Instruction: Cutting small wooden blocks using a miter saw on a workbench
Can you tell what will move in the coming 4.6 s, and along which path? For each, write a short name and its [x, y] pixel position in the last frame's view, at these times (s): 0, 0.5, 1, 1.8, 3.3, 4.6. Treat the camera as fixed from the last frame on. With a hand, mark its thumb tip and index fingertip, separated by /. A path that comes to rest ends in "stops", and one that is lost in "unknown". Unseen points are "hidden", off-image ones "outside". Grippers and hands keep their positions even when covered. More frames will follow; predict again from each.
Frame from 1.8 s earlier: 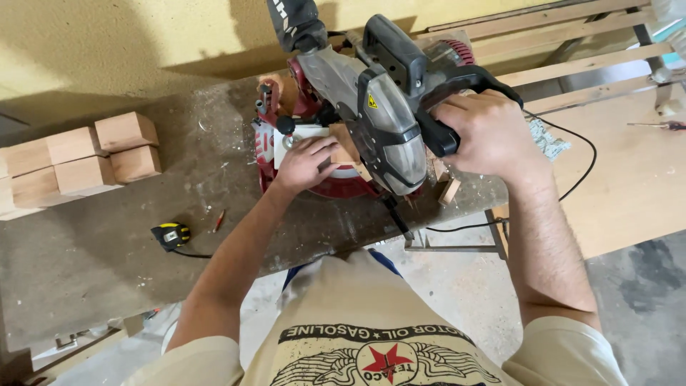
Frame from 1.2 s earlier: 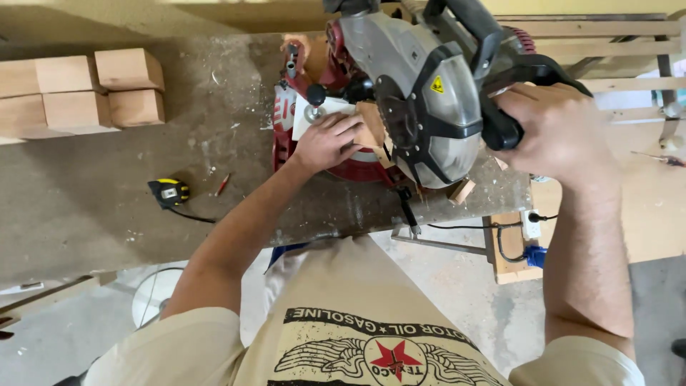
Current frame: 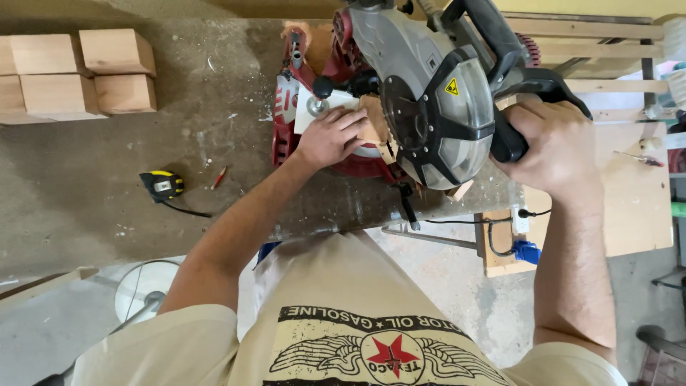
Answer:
miter saw head with grey blade guard: [439, 102] [451, 69] [450, 64] [447, 56] stops
left hand: [363, 139]/[367, 122] [366, 138]/[367, 123] [310, 136]/[300, 112] [311, 133]/[305, 112] [314, 133]/[306, 111] [320, 134]/[300, 107]
right hand: [500, 140]/[511, 128] [537, 49]/[571, 16] unknown

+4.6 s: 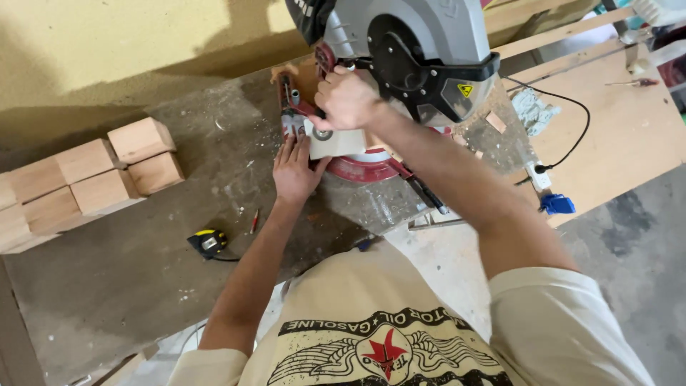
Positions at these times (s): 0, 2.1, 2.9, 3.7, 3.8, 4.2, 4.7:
miter saw head with grey blade guard: [427, 54] [432, 61] [436, 88] [433, 82] stops
tapered wooden block: [374, 139] [390, 123] stops
left hand: [332, 157]/[308, 138] [387, 142]/[378, 130] [388, 142]/[379, 128] [382, 139]/[378, 129] stops
right hand: [312, 117]/[329, 105] [516, 20]/[527, 2] [507, 114]/[511, 87] [506, 117]/[504, 82] [506, 104]/[512, 83] [507, 100]/[519, 79] [507, 110]/[507, 85]

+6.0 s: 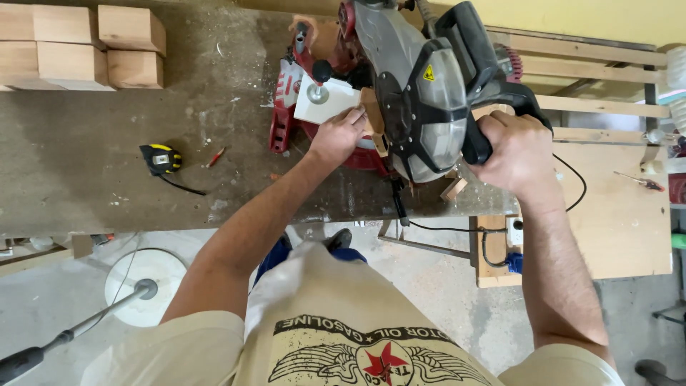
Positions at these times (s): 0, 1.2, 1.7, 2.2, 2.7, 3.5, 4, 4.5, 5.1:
miter saw head with grey blade guard: [424, 94] [417, 102] [441, 70] [439, 43] [442, 30] stops
tapered wooden block: [371, 112] [372, 113] [372, 109] [370, 112] [370, 112] [371, 114] [378, 125] [393, 187] [391, 178]
small wooden wedge offcut: hidden hidden [384, 107] [384, 107] [391, 139] [475, 144] [482, 162] stops
left hand: [368, 129]/[365, 117] [365, 133]/[366, 115] [366, 131]/[366, 113] [364, 131]/[364, 115] [364, 133]/[363, 115] [371, 134]/[359, 110] [391, 153]/[378, 131] [370, 187]/[382, 164] [371, 184]/[378, 150]
right hand: [466, 155]/[482, 138] [451, 167]/[463, 148] [502, 92]/[530, 50] outside [400, 137]/[402, 136] [450, 157]/[453, 165] [463, 177]/[462, 176] [399, 202]/[412, 179] [397, 201]/[420, 173]

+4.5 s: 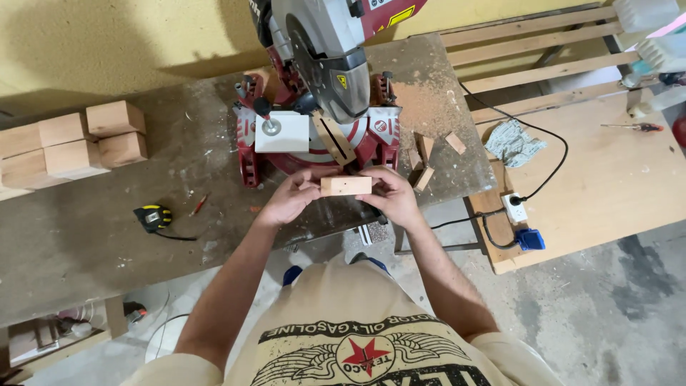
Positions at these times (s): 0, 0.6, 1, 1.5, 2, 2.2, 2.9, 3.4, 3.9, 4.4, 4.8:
tapered wooden block: [346, 186] [339, 178] [334, 172] [334, 169] [329, 169] [329, 169] [333, 177] [340, 180] [352, 171] [339, 177] [342, 174]
left hand: [326, 191]/[332, 168] [323, 188]/[322, 157] [308, 165]/[319, 149] [323, 163]/[319, 130] [304, 152]/[318, 137] [310, 156]/[320, 139] [336, 168]/[333, 152] [329, 165]/[342, 151] [332, 174]/[331, 157] [331, 169]/[325, 146] [339, 174]/[326, 154]
right hand: [355, 198]/[359, 173] [350, 196]/[363, 165] [350, 194]/[356, 175] [343, 192]/[349, 168] [344, 189]/[348, 169] [345, 188]/[349, 169] [339, 192]/[339, 174] [331, 199]/[352, 172] [353, 183]/[365, 169] [341, 190]/[346, 179] [349, 182]/[352, 167]

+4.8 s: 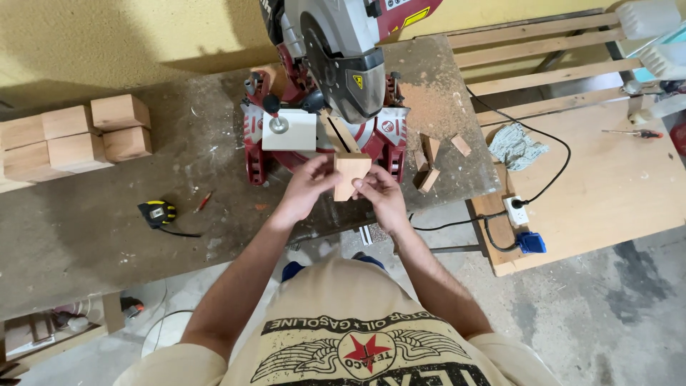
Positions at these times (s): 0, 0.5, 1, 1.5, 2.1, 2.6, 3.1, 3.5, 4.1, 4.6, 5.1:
tapered wooden block: [350, 175] [325, 186] [198, 153] [200, 155] [182, 201] [85, 218] [56, 212] [43, 230] stops
rectangular wooden block: [66, 122] [66, 122] [66, 122] [66, 122] [66, 122] [66, 122] [66, 122] [80, 120] [203, 154] [313, 173] [333, 167]
left hand: [349, 174]/[334, 154] [323, 193]/[316, 174] [200, 163]/[188, 147] [199, 167]/[188, 146] [181, 201]/[185, 188] [107, 215]/[69, 207] [78, 208]/[35, 206] [102, 128]/[91, 98] [186, 162]/[191, 139] [299, 180]/[293, 157] [319, 165]/[316, 152]
right hand: [357, 183]/[361, 168] [346, 176]/[350, 166] [278, 229]/[277, 225] [240, 233]/[242, 228] [187, 202]/[194, 185] [167, 253]/[166, 245] [198, 249]/[200, 239] [206, 241]/[208, 234] [230, 220]/[231, 211] [330, 178]/[330, 165] [350, 165]/[342, 170]

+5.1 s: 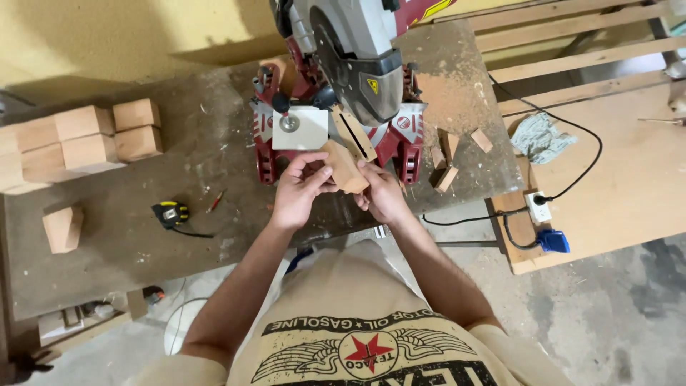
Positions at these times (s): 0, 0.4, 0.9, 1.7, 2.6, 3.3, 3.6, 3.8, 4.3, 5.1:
rectangular wooden block: [344, 167] [332, 157] [328, 158] [329, 160] [335, 165] [332, 157] [332, 161] [333, 152] [345, 147] [343, 127]
left hand: [329, 168]/[326, 153] [317, 159]/[316, 150] [312, 158]/[317, 140] [313, 160]/[312, 148] [316, 156]/[322, 141] [312, 155]/[322, 137] [312, 158]/[325, 138] [315, 157]/[312, 129] [326, 165]/[321, 147] [332, 157]/[325, 133]
right hand: [361, 165]/[353, 170] [353, 162]/[353, 143] [338, 177]/[347, 149] [344, 169]/[344, 158] [354, 163]/[358, 139] [351, 166]/[358, 135] [344, 173]/[356, 135] [355, 165]/[363, 138] [354, 156]/[359, 143] [345, 149]/[358, 126]

